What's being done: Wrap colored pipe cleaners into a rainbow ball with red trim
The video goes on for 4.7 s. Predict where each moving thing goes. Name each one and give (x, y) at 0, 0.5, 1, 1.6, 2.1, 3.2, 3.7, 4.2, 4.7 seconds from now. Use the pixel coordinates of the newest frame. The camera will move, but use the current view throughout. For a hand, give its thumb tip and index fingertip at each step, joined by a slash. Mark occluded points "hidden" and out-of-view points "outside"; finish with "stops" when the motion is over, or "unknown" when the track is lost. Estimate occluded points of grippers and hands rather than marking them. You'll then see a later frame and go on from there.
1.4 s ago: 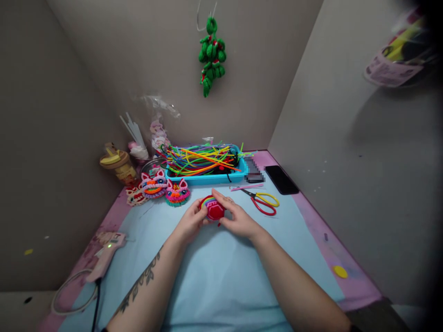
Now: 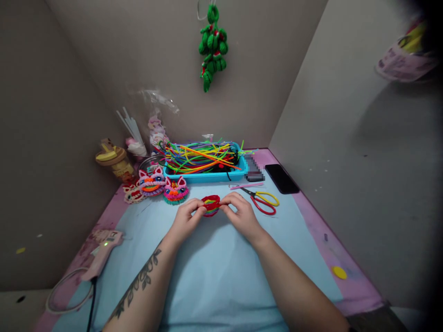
rainbow pipe cleaner ball with red trim: (210, 206) (212, 205) (212, 201) (214, 209) (214, 221) (214, 225) (214, 223) (218, 237) (218, 236)
left hand: (206, 207)/(207, 212) (210, 210)/(212, 214) (211, 213)/(212, 213) (204, 205)/(206, 210) (206, 215)/(206, 222) (208, 218)/(205, 225) (209, 216)/(207, 223) (211, 228)/(210, 233) (213, 227)/(213, 232)
right hand: (222, 205)/(220, 206) (222, 203)/(221, 205) (224, 202)/(223, 201) (229, 199)/(225, 199) (222, 215)/(224, 211) (218, 220)/(214, 214) (218, 216)/(216, 208) (221, 235)/(217, 226) (219, 230)/(219, 225)

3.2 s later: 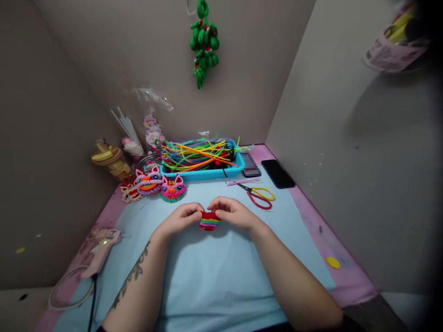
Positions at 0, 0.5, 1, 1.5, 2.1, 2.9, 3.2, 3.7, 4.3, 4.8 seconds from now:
rainbow pipe cleaner ball with red trim: (210, 220) (210, 218) (213, 232) (213, 231) (208, 204) (207, 204) (209, 204) (210, 206) (211, 210) (211, 224)
left hand: (203, 214)/(201, 220) (205, 212)/(203, 219) (206, 223)/(205, 228) (208, 223)/(209, 228) (208, 214)/(210, 214) (207, 211)/(208, 208) (208, 211)/(208, 208) (210, 214)/(210, 210) (213, 223)/(210, 219) (208, 228)/(206, 225)
right hand: (213, 216)/(210, 210) (213, 211)/(212, 204) (216, 230)/(212, 221) (215, 225)/(214, 221) (214, 211)/(215, 207) (213, 210)/(213, 212) (213, 210)/(213, 213) (214, 207)/(212, 212) (217, 212)/(216, 216) (216, 226)/(213, 230)

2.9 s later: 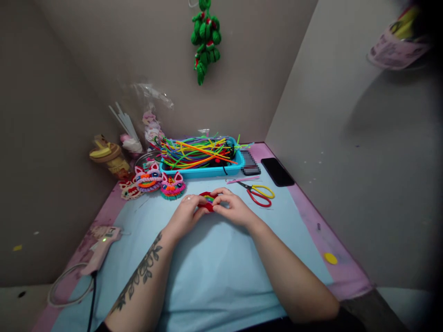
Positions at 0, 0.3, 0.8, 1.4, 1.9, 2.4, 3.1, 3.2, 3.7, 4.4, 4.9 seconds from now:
rainbow pipe cleaner ball with red trim: (208, 201) (209, 202) (210, 204) (212, 208) (212, 221) (212, 224) (207, 193) (207, 194) (205, 193) (200, 192) (204, 203)
left hand: (207, 209)/(208, 205) (208, 209)/(209, 205) (210, 212)/(211, 208) (213, 220)/(210, 217) (209, 225)/(206, 222) (209, 225)/(206, 223) (205, 204)/(199, 204) (207, 205)/(201, 206) (209, 206)/(204, 209) (204, 203)/(201, 203) (205, 209)/(200, 204)
right hand: (213, 207)/(213, 210) (213, 207)/(213, 211) (214, 205)/(212, 209) (217, 210)/(216, 213) (216, 223)/(213, 227) (217, 224)/(213, 229) (216, 197)/(215, 196) (216, 197)/(215, 197) (215, 200)/(216, 199) (221, 199)/(217, 203) (219, 201)/(215, 194)

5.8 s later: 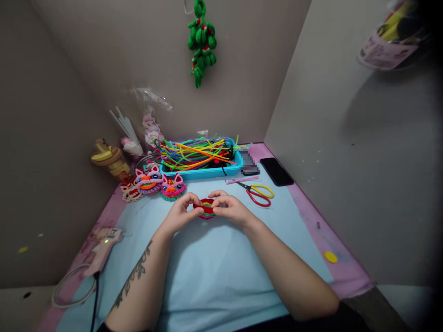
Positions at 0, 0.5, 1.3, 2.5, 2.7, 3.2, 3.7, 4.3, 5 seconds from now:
left hand: (203, 210)/(198, 207) (202, 204)/(202, 200) (210, 206)/(212, 209) (210, 205)/(211, 202) (207, 205)/(206, 204) (208, 207)/(208, 207) (206, 205)/(203, 198) stops
right hand: (211, 210)/(212, 211) (216, 201)/(215, 200) (214, 203)/(210, 206) (220, 198)/(217, 203) (219, 200)/(215, 195) (214, 204)/(212, 204) (212, 206)/(209, 205) (211, 207)/(208, 206) (213, 203)/(210, 198)

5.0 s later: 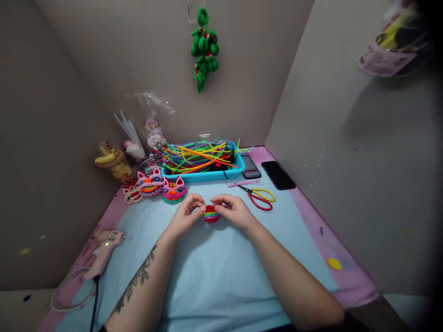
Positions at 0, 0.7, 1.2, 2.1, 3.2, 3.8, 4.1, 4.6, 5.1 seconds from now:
left hand: (207, 208)/(203, 203) (202, 203)/(203, 209) (206, 206)/(205, 213) (208, 204)/(207, 211) (209, 208)/(209, 208) (210, 212)/(209, 208) (210, 210)/(212, 212) (209, 209)/(210, 215) (211, 212)/(211, 211)
right hand: (214, 206)/(211, 202) (223, 196)/(215, 196) (218, 204)/(220, 208) (216, 206)/(214, 206) (214, 208)/(212, 206) (217, 208)/(215, 208) (217, 209)/(215, 209) (216, 210)/(213, 205) (216, 212)/(215, 209)

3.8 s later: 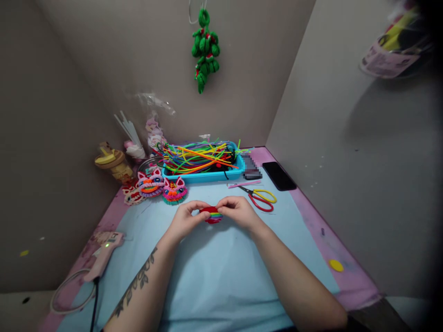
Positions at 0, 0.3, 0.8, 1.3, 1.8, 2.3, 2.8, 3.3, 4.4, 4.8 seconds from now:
rainbow pipe cleaner ball with red trim: (212, 215) (213, 215) (214, 214) (214, 218) (215, 220) (213, 218) (212, 216) (216, 219) (214, 207) (213, 206)
right hand: (218, 209)/(216, 209) (218, 210)/(216, 210) (217, 211)/(214, 206) (217, 213)/(215, 210) (215, 214)/(214, 212) (215, 213)/(213, 208) (214, 212)/(214, 205) (215, 210)/(213, 202) (210, 218)/(207, 196) (210, 218)/(206, 197)

